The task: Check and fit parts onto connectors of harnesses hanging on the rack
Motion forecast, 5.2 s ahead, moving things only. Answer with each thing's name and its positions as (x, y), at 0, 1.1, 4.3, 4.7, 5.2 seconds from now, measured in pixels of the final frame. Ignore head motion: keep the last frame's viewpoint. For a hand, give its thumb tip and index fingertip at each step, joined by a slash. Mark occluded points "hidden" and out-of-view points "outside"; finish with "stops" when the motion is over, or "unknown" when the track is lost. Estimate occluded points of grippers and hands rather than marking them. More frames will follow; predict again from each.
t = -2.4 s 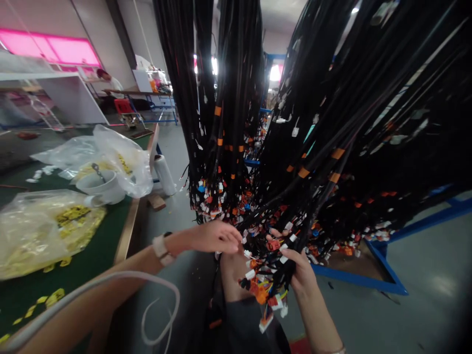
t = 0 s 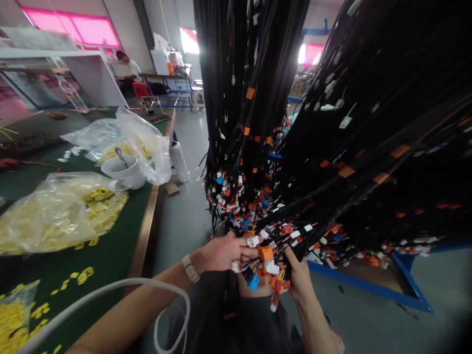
bunch of black wire harnesses with connectors: (284, 265) hidden (287, 265) (298, 267) (294, 274)
black harness with blue, white and orange connectors: (255, 258) (252, 261) (241, 249) (243, 250) (242, 253)
left hand: (234, 231)/(264, 245) (256, 270)/(265, 262) (252, 242)/(251, 243) (254, 239)/(257, 246) (251, 235)/(250, 252)

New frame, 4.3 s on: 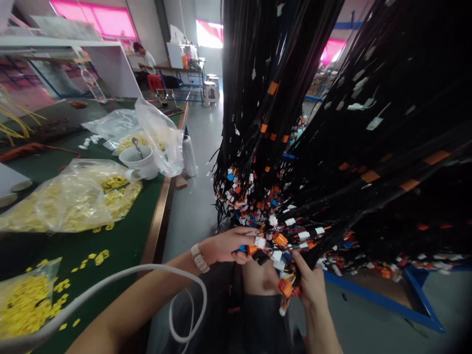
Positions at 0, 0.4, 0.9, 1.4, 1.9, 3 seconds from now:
bunch of black wire harnesses with connectors: (296, 267) (307, 271) (303, 277) (303, 277) (304, 277) (308, 272)
left hand: (264, 241)/(263, 242) (267, 239)/(269, 246) (263, 234)/(261, 250) (269, 254)/(268, 256) (264, 241)/(262, 244) (270, 254)/(270, 255)
right hand: (293, 251)/(296, 254) (306, 256)/(309, 260) (301, 262)/(302, 254) (295, 262)/(297, 252) (297, 261)/(297, 251) (311, 275)/(318, 267)

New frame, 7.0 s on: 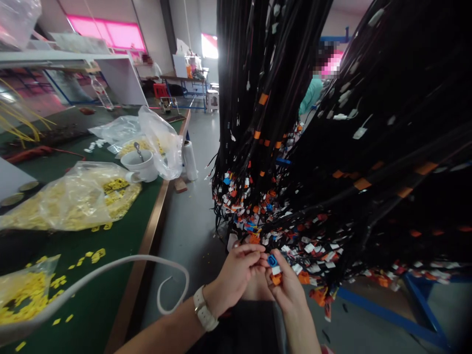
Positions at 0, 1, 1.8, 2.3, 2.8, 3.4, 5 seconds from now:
black harness with blue, white and orange connectors: (274, 268) (263, 265) (261, 266) (260, 266) (261, 267) (260, 264) (268, 267)
left hand: (265, 253)/(266, 250) (257, 254)/(256, 256) (258, 259)/(257, 262) (262, 262)/(259, 264) (260, 262)/(258, 262) (261, 266)/(267, 256) (242, 262)/(243, 250)
right hand: (274, 251)/(273, 252) (260, 245)/(263, 254) (259, 247)/(263, 254) (259, 248)/(265, 258) (261, 248)/(265, 258) (262, 249)/(263, 252) (277, 248)/(269, 258)

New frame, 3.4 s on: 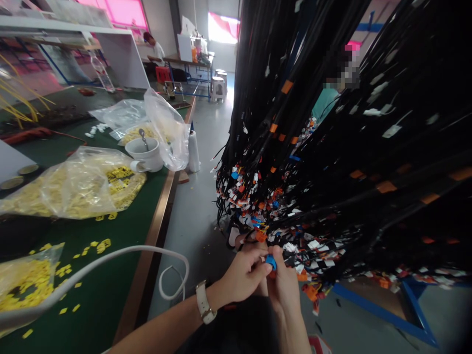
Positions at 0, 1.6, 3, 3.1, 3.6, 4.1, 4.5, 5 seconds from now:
left hand: (273, 267)/(279, 257) (251, 261)/(252, 248) (270, 260)/(270, 261) (270, 262)/(272, 263) (272, 260)/(269, 267) (272, 260)/(271, 263) (267, 263)/(271, 266) (267, 263)/(272, 268)
right hand: (274, 249)/(273, 252) (289, 249)/(278, 257) (283, 242)/(279, 264) stops

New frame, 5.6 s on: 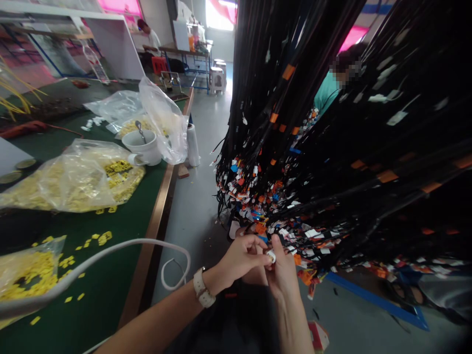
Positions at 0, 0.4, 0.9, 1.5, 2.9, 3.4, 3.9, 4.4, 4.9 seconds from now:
black harness with blue, white and orange connectors: (271, 256) (271, 257) (272, 258) (275, 251) (277, 250) (276, 249) (284, 252) stops
left hand: (275, 260)/(271, 253) (274, 262)/(277, 253) (275, 266)/(279, 257) (260, 244)/(262, 237) (264, 241)/(264, 241) (267, 247)/(266, 248) (275, 255)/(271, 256) (277, 262)/(274, 260) (276, 261)/(273, 258)
right hand: (273, 236)/(274, 254) (275, 239)/(274, 255) (272, 242)/(274, 253) (287, 233)/(276, 238) (283, 234)/(278, 241) (282, 242)/(281, 238) (297, 239)/(287, 244) (300, 238)/(292, 255) (293, 236)/(289, 253)

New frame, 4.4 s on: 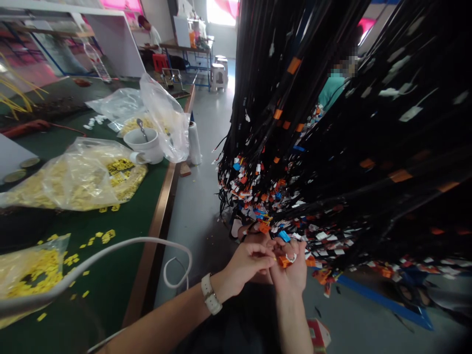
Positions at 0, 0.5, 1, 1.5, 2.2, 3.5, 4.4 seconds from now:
black harness with blue, white and orange connectors: (288, 253) (284, 252) (281, 249) (281, 251) (282, 255) (283, 258) (275, 255)
left hand: (281, 262)/(277, 260) (280, 261)/(277, 258) (278, 258)/(273, 255) (279, 262)/(274, 254) (286, 271)/(287, 264) (281, 257)/(284, 265) (279, 257)/(271, 253)
right hand: (304, 238)/(296, 255) (297, 235)/(293, 253) (293, 233)/(289, 248) (295, 234)/(287, 250) (292, 239)/(279, 248) (291, 238)/(279, 247) unknown

